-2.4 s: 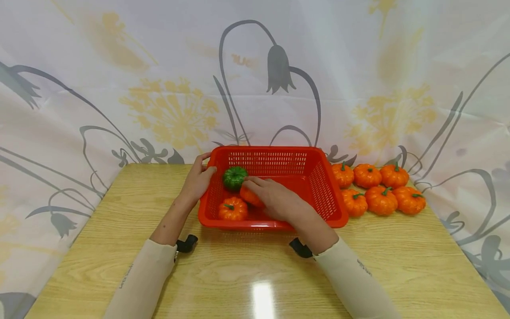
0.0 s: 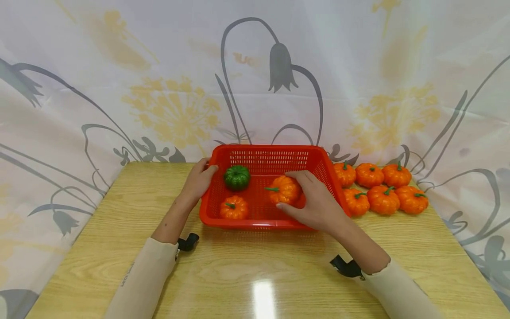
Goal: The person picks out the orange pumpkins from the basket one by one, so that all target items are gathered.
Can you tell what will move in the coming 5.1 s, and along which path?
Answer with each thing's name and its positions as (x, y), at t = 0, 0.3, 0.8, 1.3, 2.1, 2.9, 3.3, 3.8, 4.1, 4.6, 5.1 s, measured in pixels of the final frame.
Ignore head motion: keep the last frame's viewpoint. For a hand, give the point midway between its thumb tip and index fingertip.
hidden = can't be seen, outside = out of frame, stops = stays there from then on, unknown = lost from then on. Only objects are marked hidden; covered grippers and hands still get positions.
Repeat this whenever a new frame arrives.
orange pumpkin: (285, 191) (295, 191) (315, 196) (341, 199) (368, 204) (362, 225) (360, 229) stops
right hand: (283, 191) (295, 192) (313, 195) (341, 198) (370, 201) (361, 225) (359, 229) (359, 229) (361, 229) (361, 222) (330, 221)

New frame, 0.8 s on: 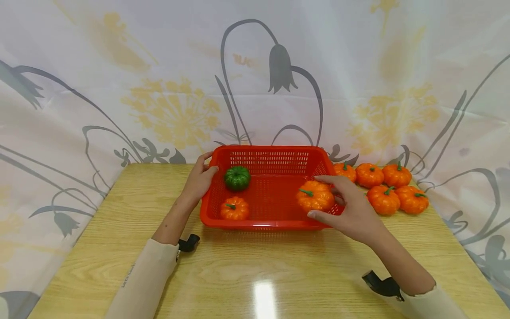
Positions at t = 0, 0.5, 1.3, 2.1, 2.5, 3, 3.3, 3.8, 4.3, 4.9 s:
orange pumpkin: (316, 197) (341, 199) (368, 204) (363, 226) (361, 229) stops
right hand: (314, 195) (341, 198) (370, 201) (362, 225) (359, 229) (359, 229) (361, 229) (361, 222) (331, 221) (293, 218)

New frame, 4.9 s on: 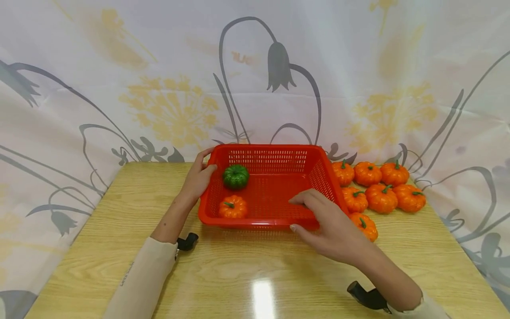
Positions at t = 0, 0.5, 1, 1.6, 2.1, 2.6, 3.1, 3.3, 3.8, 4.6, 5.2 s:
orange pumpkin: (233, 207) (233, 207) (233, 207) (233, 207) (232, 207) (233, 206) (236, 203) (237, 202) (243, 199) (267, 197) (291, 198)
right hand: (292, 216) (266, 205) (249, 202) (233, 203) (232, 208) (234, 206) (236, 203) (238, 200) (243, 196) (267, 196) (291, 195)

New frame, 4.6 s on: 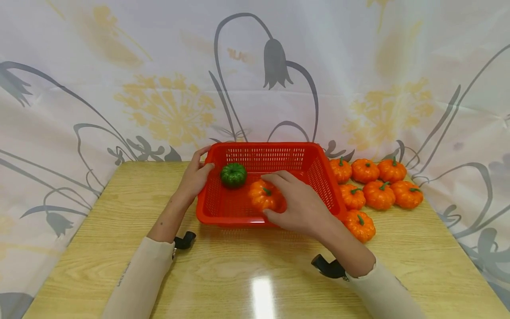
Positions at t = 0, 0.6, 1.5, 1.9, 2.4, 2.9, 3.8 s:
orange pumpkin: (265, 196) (289, 196) (331, 195) (351, 196) (376, 201) (389, 207) (393, 223)
right hand: (265, 194) (289, 194) (332, 194) (352, 195) (377, 200) (385, 204) (393, 218)

